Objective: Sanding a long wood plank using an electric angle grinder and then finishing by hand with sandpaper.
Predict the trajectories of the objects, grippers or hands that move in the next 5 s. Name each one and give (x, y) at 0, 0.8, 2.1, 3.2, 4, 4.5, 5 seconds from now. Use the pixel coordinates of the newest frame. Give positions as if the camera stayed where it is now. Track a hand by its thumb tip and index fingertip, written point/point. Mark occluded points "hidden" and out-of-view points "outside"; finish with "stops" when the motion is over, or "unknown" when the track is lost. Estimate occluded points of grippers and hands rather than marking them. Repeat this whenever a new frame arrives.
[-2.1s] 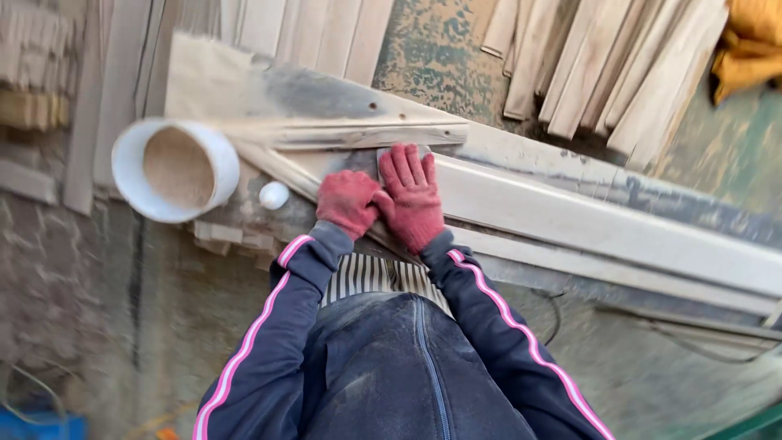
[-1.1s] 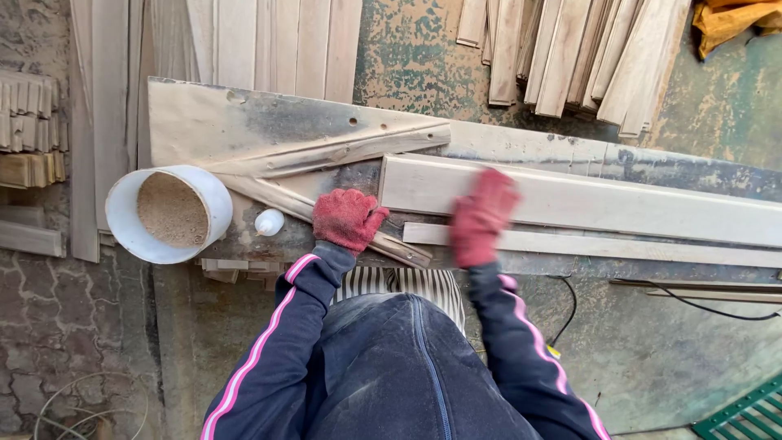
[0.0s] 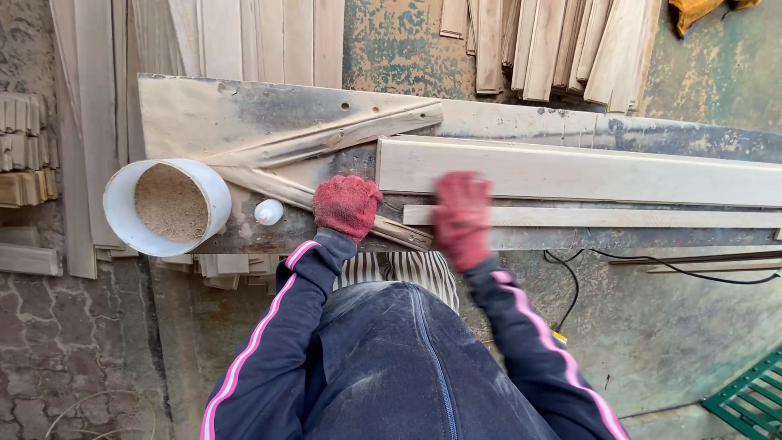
small grey piece of sandpaper: hidden (455, 172) (410, 176) (409, 174) (436, 152) (401, 170) (413, 173)
right hand: (436, 209)/(436, 184) (424, 207)/(421, 183) (383, 211)/(380, 193) (379, 210)/(378, 186) (399, 186)/(405, 151) (368, 210)/(371, 177) (373, 212)/(378, 175)

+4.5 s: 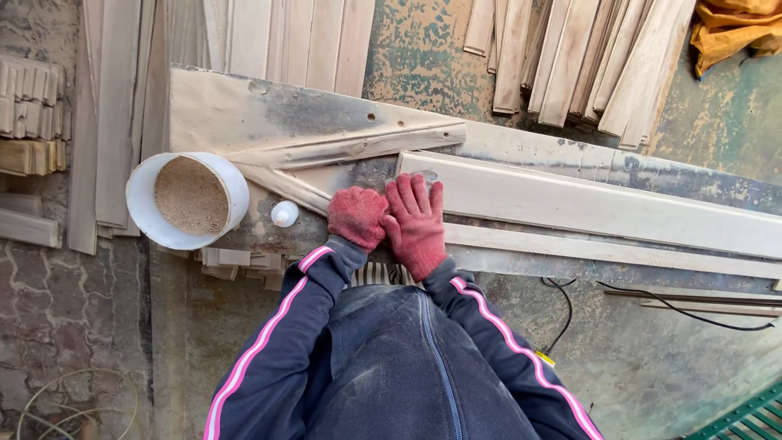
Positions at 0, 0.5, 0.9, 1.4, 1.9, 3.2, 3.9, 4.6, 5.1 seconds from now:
small grey piece of sandpaper: (419, 182) (430, 186) (499, 205) (570, 225) (526, 181) (413, 154) (399, 203) (440, 205) (466, 206)
left hand: (393, 209)/(380, 211) (394, 207)/(382, 208) (394, 207)/(380, 211) (393, 204)/(378, 209) (398, 204)/(380, 210) (370, 191)/(374, 196) (390, 200)/(384, 217) (385, 197)/(381, 203) (384, 198)/(381, 206)
right hand: (382, 218)/(388, 186) (387, 220)/(396, 185) (507, 225)/(522, 202) (541, 226)/(562, 208) (489, 199)/(494, 174) (404, 218)/(391, 184) (411, 275)/(391, 229) (473, 285)/(451, 244) (424, 261)/(408, 211)

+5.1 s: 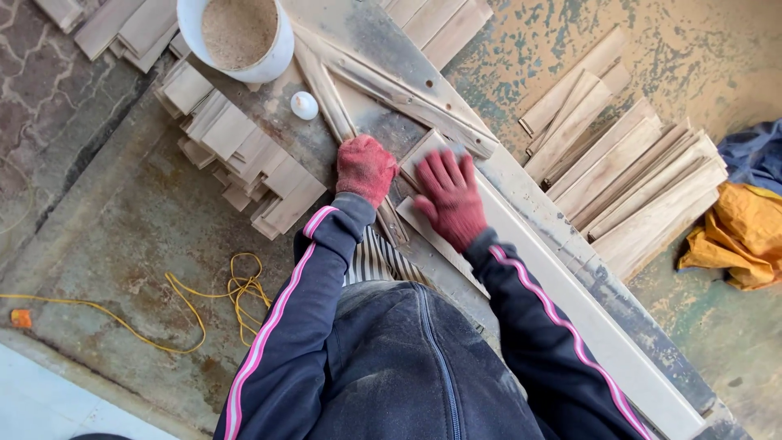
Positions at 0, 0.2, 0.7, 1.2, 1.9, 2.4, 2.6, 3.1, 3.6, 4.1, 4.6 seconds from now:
small grey piece of sandpaper: (468, 186) (475, 193) (460, 162) (447, 135) (439, 159) (455, 174) (445, 161) (437, 151) (444, 151) (520, 235) (545, 276)
left hand: (394, 162)/(388, 167) (393, 170)/(387, 171) (391, 170)/(383, 170) (392, 164)/(380, 169) (388, 175)/(379, 174) (396, 175)/(386, 174) (396, 174)/(387, 171) (398, 172)/(386, 168) (403, 167)/(387, 166) (409, 171)/(389, 170) (413, 172)/(397, 173)
right hand: (410, 206)/(419, 162) (431, 235)/(442, 194) (455, 225)/(475, 195) (397, 160)/(427, 127) (388, 179)/(411, 154) (406, 187)/(422, 167) (399, 182)/(414, 156) (386, 176)/(403, 150) (396, 170)/(415, 147) (484, 222)/(515, 215) (510, 256)/(536, 253)

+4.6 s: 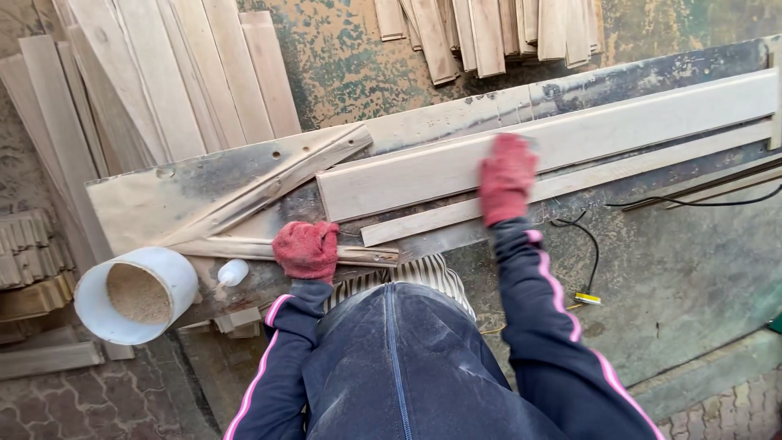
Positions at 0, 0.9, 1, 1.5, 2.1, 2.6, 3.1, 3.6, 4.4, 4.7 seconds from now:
small grey piece of sandpaper: (518, 144) (535, 145) (486, 148) (562, 111) (545, 113) (557, 115) (529, 138) (471, 139) (541, 125) (481, 126)
left hand: (335, 222)/(326, 236) (378, 197)/(347, 190) (382, 194)/(343, 190) (389, 198)/(343, 187) (387, 205)/(349, 196) (384, 201)/(341, 187) (384, 199)/(341, 184) (382, 201)/(338, 186) (379, 203)/(339, 187) (374, 203)/(333, 181)
right hand: (477, 162)/(491, 136) (506, 190)/(504, 159) (472, 201)/(463, 172) (550, 164)/(539, 139) (533, 174)/(523, 144) (535, 178)/(526, 149) (535, 174)/(521, 142) (487, 192)/(465, 158) (540, 177)/(522, 147) (491, 182)/(470, 154)

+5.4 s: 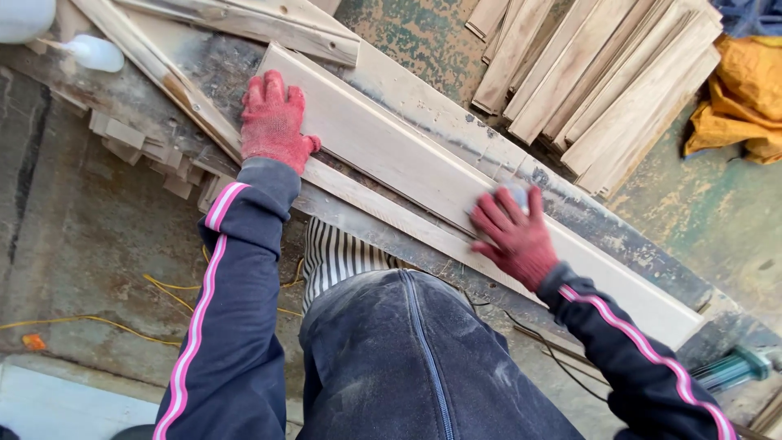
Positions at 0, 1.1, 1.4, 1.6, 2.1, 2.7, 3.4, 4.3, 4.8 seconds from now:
small grey piece of sandpaper: (510, 202) (419, 169) (399, 150) (452, 199) (501, 195) (407, 161) (487, 217) (377, 132) (473, 206)
left hand: (312, 140)/(292, 87) (320, 142)/(303, 94) (319, 141)/(301, 93) (319, 142)/(305, 94) (325, 150)/(305, 101) (327, 168)/(336, 91) (320, 169)/(336, 93) stops
right hand: (463, 244)/(467, 203) (388, 228)/(386, 182) (371, 213)/(369, 166) (417, 246)/(421, 205) (450, 214)/(471, 187) (352, 168)/(384, 148) (439, 205)/(474, 195) (329, 152)/(356, 124) (432, 200)/(460, 188)

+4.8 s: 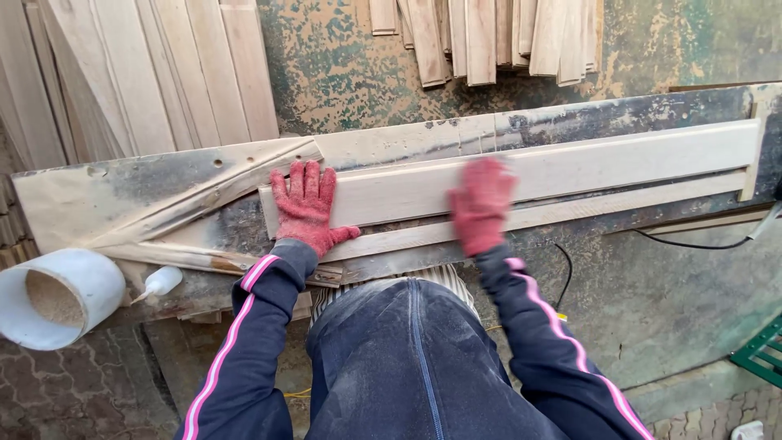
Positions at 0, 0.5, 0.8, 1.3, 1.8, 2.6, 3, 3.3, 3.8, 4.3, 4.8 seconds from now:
small grey piece of sandpaper: (491, 167) (475, 172) (374, 178) (401, 191) (412, 199) (525, 211) (508, 181) (465, 185) (668, 162) (596, 141) (548, 161)
left hand: (360, 237)/(328, 173) (361, 237)/(328, 171) (358, 232)/(328, 171) (365, 235)/(330, 169) (364, 235)/(330, 170) (365, 235)/(332, 171) (369, 235)/(336, 170) (370, 228)/(335, 171) (411, 155)/(368, 138) (427, 148)/(387, 132) (418, 157)/(385, 140)
right hand: (456, 188)/(471, 163) (435, 194)/(451, 166) (351, 216)/(354, 182) (383, 215)/(394, 187) (391, 224)/(404, 195) (486, 215)/(509, 198) (471, 200)/(487, 176) (433, 207)/(443, 182) (624, 173)/(637, 154) (574, 169)/(580, 141) (545, 207)/(535, 177)

